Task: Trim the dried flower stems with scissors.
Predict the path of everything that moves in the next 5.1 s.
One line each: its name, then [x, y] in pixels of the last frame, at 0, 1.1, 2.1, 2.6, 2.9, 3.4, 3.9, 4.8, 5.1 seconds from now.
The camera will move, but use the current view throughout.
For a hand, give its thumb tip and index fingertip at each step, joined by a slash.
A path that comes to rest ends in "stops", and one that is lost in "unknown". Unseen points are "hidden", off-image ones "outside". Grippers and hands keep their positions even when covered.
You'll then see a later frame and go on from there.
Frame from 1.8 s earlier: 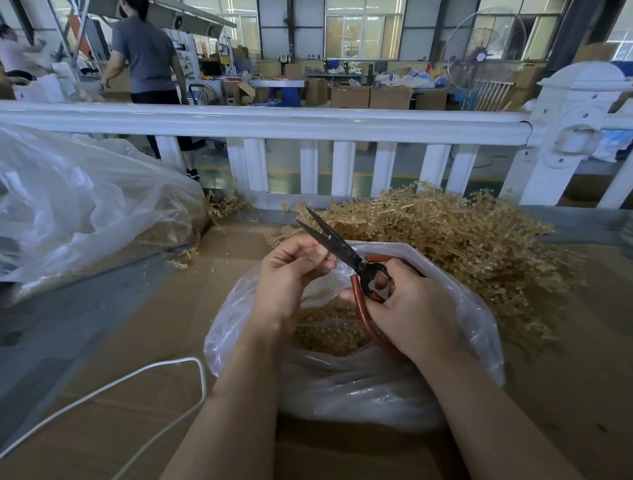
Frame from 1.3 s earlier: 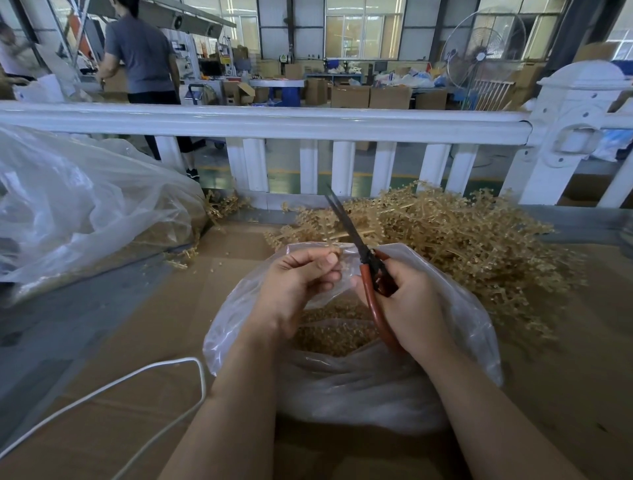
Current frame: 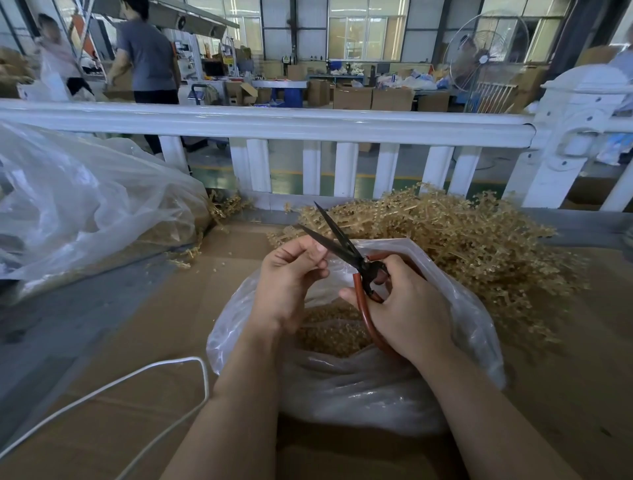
red-handled scissors: [364, 267] [367, 270] [364, 271] [377, 256] [371, 261] [362, 269] stops
small golden dried flower sprig: [325, 251] [327, 245] [323, 248] [350, 252] [342, 252] [321, 248] [328, 248] [331, 245] [333, 245]
left hand: [328, 251]/[331, 254] [332, 249]/[336, 251] [320, 249]/[322, 252] [353, 266]/[353, 264] [338, 253]/[340, 257] [319, 242]/[319, 254] [328, 258]/[326, 258] [331, 254]/[334, 251] [334, 254]/[332, 254]
right hand: [340, 292]/[372, 274] [346, 291]/[381, 292] [352, 282]/[358, 291] [363, 272]/[368, 283] [360, 277]/[361, 281] [337, 293]/[362, 276] [338, 293]/[374, 286] [340, 291]/[373, 289] [343, 291]/[373, 281]

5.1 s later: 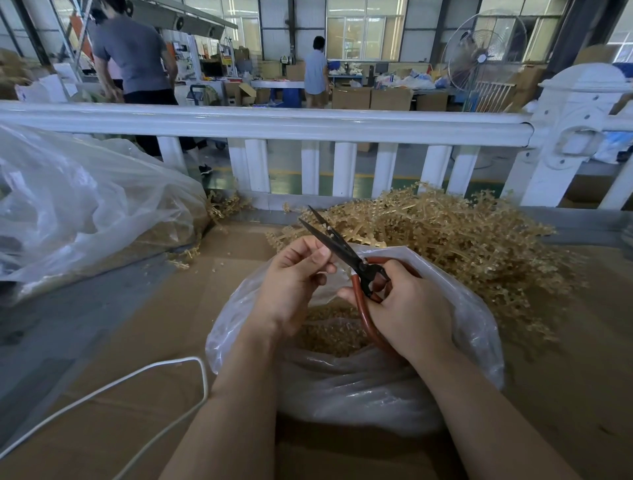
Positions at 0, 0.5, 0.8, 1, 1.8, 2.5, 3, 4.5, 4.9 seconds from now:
small golden dried flower sprig: [329, 244] [319, 237] [318, 238] [318, 239] [315, 241] [317, 242] [319, 245] [326, 254] [327, 254]
left hand: [330, 253]/[329, 254] [318, 245]/[324, 241] [321, 245]/[324, 245] [321, 246]/[321, 246] [315, 244]/[319, 245] [317, 251]/[320, 239] [311, 244]/[318, 245] [324, 255]/[323, 256] [326, 257]/[326, 253]

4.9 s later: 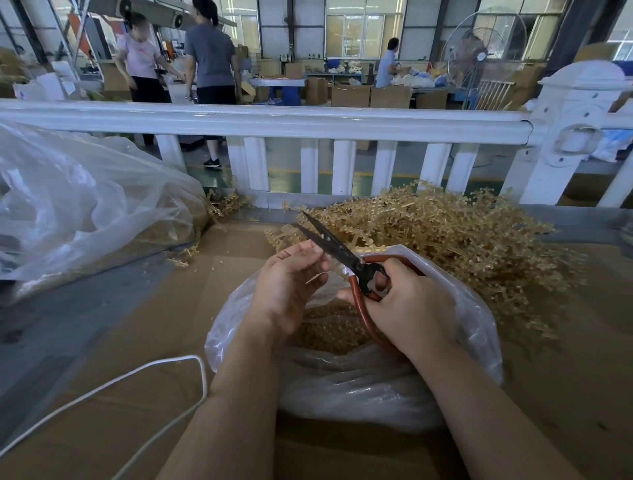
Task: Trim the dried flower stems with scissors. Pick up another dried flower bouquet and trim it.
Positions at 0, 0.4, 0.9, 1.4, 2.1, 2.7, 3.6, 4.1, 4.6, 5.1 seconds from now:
red-handled scissors: [362, 269] [362, 269] [361, 269] [361, 270] [367, 266] [378, 259] [385, 258] stops
small golden dried flower sprig: [325, 252] [325, 251] [324, 252] [322, 248] [233, 219] [222, 246] stops
branched golden dried flower sprig: hidden hidden hidden hidden hidden hidden hidden hidden [349, 163] [296, 221]
left hand: [325, 255]/[324, 251] [325, 251]/[331, 255] [325, 251]/[330, 254] [319, 246]/[324, 250] [240, 240]/[243, 234] [338, 248]/[346, 233] [340, 229]/[335, 221] [357, 228]/[365, 238] [316, 158]/[317, 158] [270, 204]/[268, 213]
right hand: [337, 289]/[368, 279] [336, 288]/[363, 271] [336, 289]/[365, 275] [338, 288]/[365, 277] [340, 288]/[361, 272] [352, 282]/[372, 275] [356, 273]/[375, 277] [358, 273]/[373, 272] stops

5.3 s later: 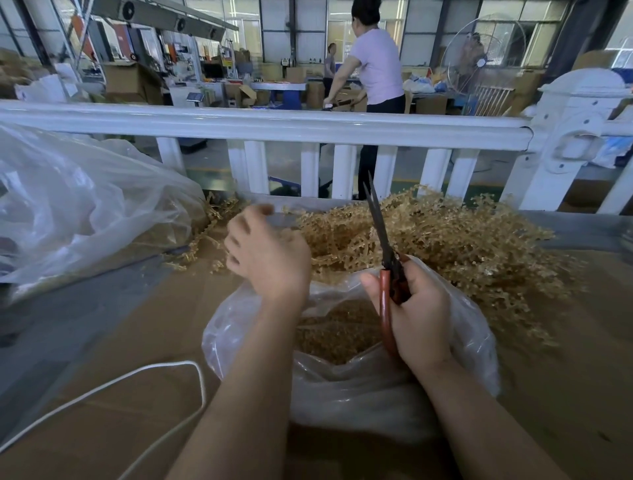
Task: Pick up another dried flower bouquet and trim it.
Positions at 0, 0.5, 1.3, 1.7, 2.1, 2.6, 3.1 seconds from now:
red-handled scissors: [390, 261] [362, 274] [385, 257] [402, 245] [407, 240] [419, 239] [445, 240]
branched golden dried flower sprig: [285, 239] [261, 267] [256, 168] [323, 212] [343, 221] [303, 238] [351, 233]
left hand: [286, 233]/[269, 209] [321, 281]/[320, 256] [256, 179]/[269, 176] [314, 213]/[325, 215] [345, 236]/[338, 230] [274, 217]/[272, 213] [330, 230]/[354, 237]
right hand: [362, 277]/[377, 284] [354, 281]/[361, 283] [366, 268]/[373, 275] [377, 252]/[371, 260] [372, 258]/[371, 253] [380, 279]/[383, 266] [407, 245]/[401, 243]

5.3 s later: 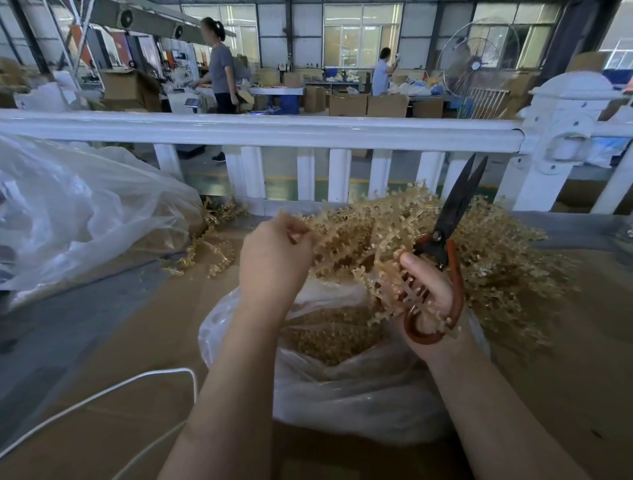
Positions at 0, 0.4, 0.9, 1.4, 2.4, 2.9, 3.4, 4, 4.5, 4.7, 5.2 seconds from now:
red-handled scissors: [436, 244] [430, 245] [395, 254] [404, 249] [366, 264] [363, 269] stops
branched golden dried flower sprig: [381, 262] [377, 262] [355, 267] [337, 261] [308, 250] [300, 243] stops
left hand: [316, 229]/[313, 230] [333, 238]/[348, 246] [357, 257]/[359, 256] [357, 273]/[358, 268] [332, 253]/[329, 241] [326, 248]/[328, 240] [324, 247]/[326, 240] [324, 248]/[325, 240] [327, 253]/[332, 247] [329, 255]/[332, 251] [321, 241]/[326, 243]
right hand: [413, 279]/[393, 245] [390, 272]/[388, 243] [361, 273]/[359, 268] [364, 265]/[365, 264] [343, 279]/[366, 276] [336, 290]/[367, 282] [345, 285]/[371, 292] [356, 283]/[372, 295] [338, 286]/[376, 293] [339, 287]/[376, 295] [344, 280]/[373, 292]

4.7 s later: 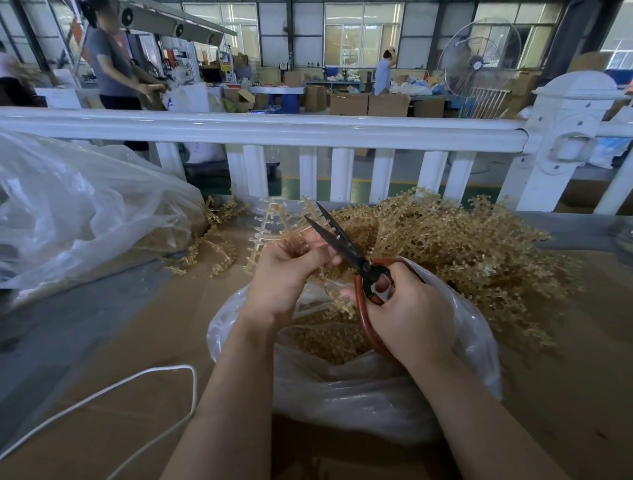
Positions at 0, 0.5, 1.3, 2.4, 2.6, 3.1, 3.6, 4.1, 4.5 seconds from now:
red-handled scissors: [368, 270] [369, 269] [369, 269] [369, 269] [369, 269] [384, 253] [385, 252] [391, 251] [385, 253]
branched golden dried flower sprig: [304, 244] [305, 243] [308, 246] [307, 246] [308, 246] [320, 250] [328, 255] [333, 261] [328, 271]
left hand: [334, 253]/[338, 249] [327, 239]/[332, 241] [329, 245]/[336, 247] [330, 247]/[334, 249] [331, 246]/[334, 248] [342, 255]/[346, 249] [354, 265]/[352, 257] [282, 210]/[310, 256] [349, 254]/[347, 263]
right hand: [344, 285]/[382, 294] [350, 278]/[379, 291] [347, 283]/[381, 295] [350, 283]/[383, 294] [348, 283]/[384, 294] [359, 265]/[367, 282] [362, 266]/[364, 272] [367, 267]/[365, 271] [364, 271]/[365, 276]

